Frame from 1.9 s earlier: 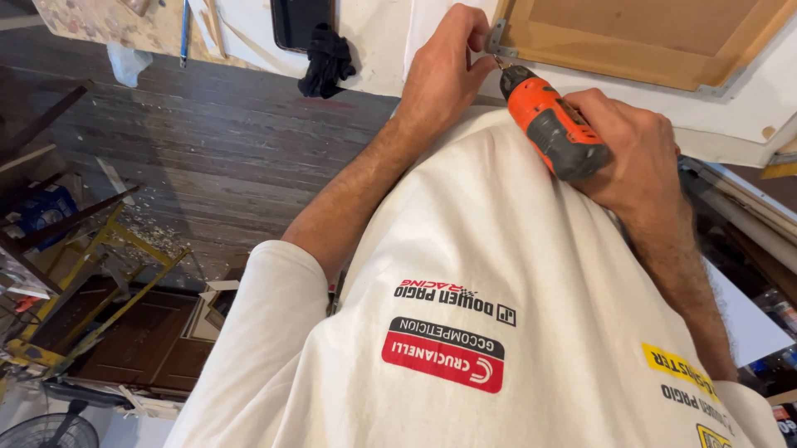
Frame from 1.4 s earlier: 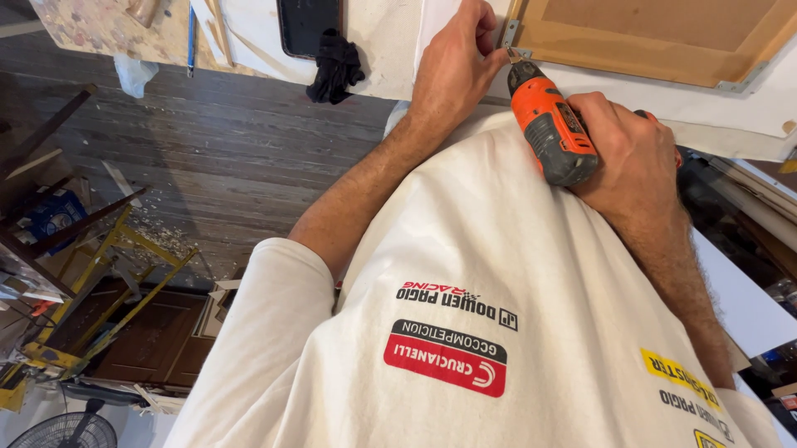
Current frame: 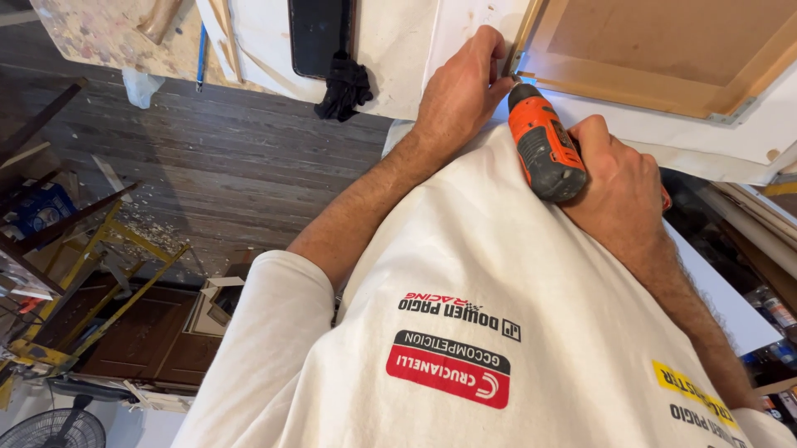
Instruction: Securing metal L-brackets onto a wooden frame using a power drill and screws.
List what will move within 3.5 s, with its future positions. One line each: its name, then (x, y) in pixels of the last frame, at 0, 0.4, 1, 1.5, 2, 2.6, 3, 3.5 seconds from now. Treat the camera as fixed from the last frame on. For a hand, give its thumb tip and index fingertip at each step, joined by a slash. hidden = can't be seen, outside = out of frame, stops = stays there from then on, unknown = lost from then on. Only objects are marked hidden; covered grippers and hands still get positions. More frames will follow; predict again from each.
orange and black cordless drill: (545, 141) (544, 140) (575, 174) (717, 152) (767, 153) (769, 160) (745, 174) (695, 189)
small metal screw: (514, 77) (532, 86) (564, 103) (600, 121) (624, 109) (654, 95) (643, 102) (617, 105)
left hand: (500, 85)/(494, 62) (501, 85)/(493, 62) (510, 109)/(539, 78) (624, 140)/(621, 127) (683, 148)/(685, 138) (648, 102)/(662, 90) (637, 103)/(644, 97) (605, 105)/(611, 108)
right hand: (560, 156)/(581, 146) (549, 156)/(577, 141) (611, 161)/(591, 144) (662, 172)/(658, 179) (706, 172)/(700, 184) (704, 173)/(705, 173) (691, 172)/(718, 189) (674, 175)/(701, 159)

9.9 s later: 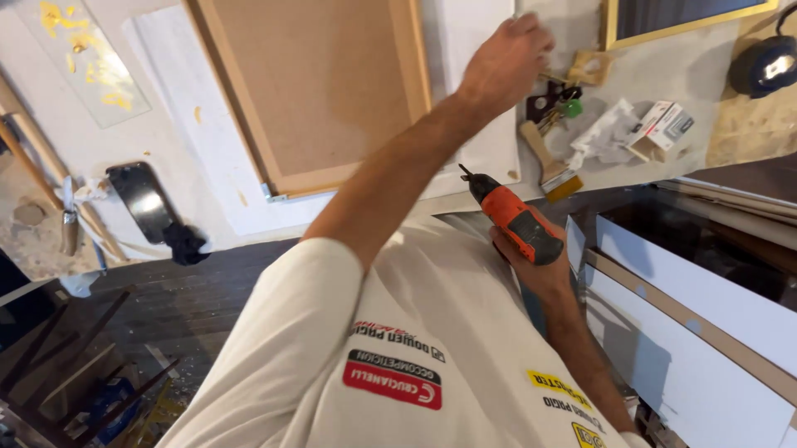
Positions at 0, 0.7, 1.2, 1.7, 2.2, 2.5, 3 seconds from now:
orange and black cordless drill: (513, 218) (570, 209) (510, 185) (408, 247) (341, 245) (313, 236) (375, 228)
small metal screw: hidden hidden (384, 143) (319, 232) (306, 225) (286, 200) hidden
left hand: (545, 62)/(542, 58) (544, 53)/(548, 54) (382, 144)/(370, 115) (320, 229)/(314, 223) (307, 230)/(306, 220) (289, 204)/(263, 188) (300, 177)/(299, 180)
right hand: (495, 233)/(502, 220) (539, 219)/(549, 222) (478, 202)/(481, 216) (401, 258)/(399, 236) (340, 266)/(338, 246) (327, 245)/(317, 228) (370, 250)/(373, 222)

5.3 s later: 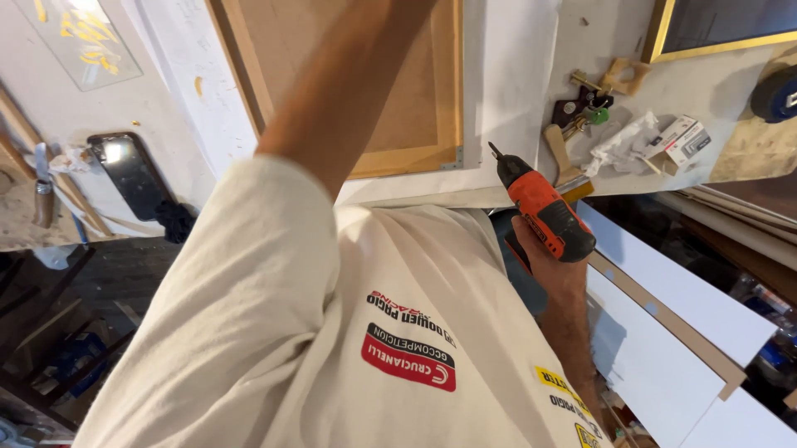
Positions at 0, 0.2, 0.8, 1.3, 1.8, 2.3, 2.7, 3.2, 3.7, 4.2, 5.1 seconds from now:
orange and black cordless drill: (542, 208) (528, 204) (468, 204) (423, 253) (430, 229) (355, 250) (332, 236) (327, 234) (322, 234) (329, 208) (318, 180)
small metal screw: hidden hidden (346, 173) (332, 218) (314, 217) (307, 200) (303, 188) (303, 186) (304, 187) hidden hidden
left hand: outside (438, 45)/(420, 70) (344, 178)/(339, 167) (330, 219)/(327, 209) (319, 225)/(308, 197) (316, 214)/(308, 212) (308, 188)/(280, 184) (308, 188)/(282, 183) (307, 188)/(282, 184) (304, 189)/(282, 182) (316, 177)/(297, 172)
right hand: (516, 224)/(527, 214) (505, 216)/(515, 220) (444, 219)/(447, 218) (404, 253)/(407, 240) (412, 241)/(409, 234) (361, 266)/(354, 245) (347, 244)/(333, 228) (340, 245)/(328, 227) (334, 246)/(326, 231) (331, 236)/(341, 212) (332, 207)/(349, 194)

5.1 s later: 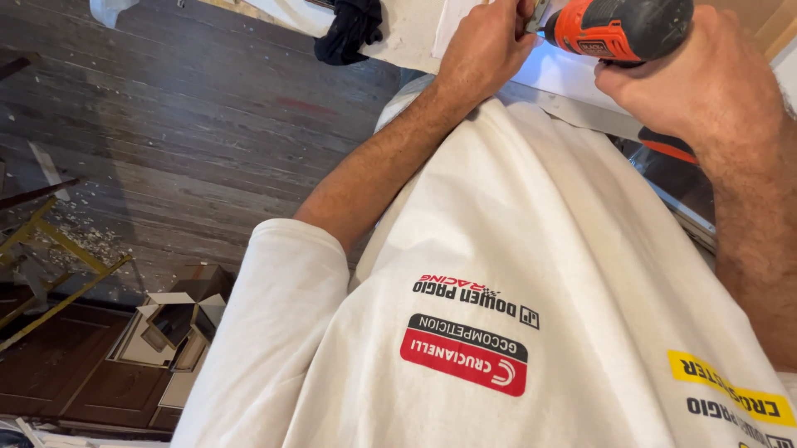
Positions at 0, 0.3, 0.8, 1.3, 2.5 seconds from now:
orange and black cordless drill: (616, 27) (618, 29) (611, 31) (616, 38) (722, 157)
left hand: (532, 42)/(523, 22) (535, 38)/(524, 21) (533, 36)/(522, 25) (529, 35)/(521, 19) (712, 70)/(728, 61)
right hand: (622, 72)/(642, 64) (622, 73)/(647, 64) (617, 66)/(641, 58) (621, 85)/(644, 71) (785, 110)/(776, 115)

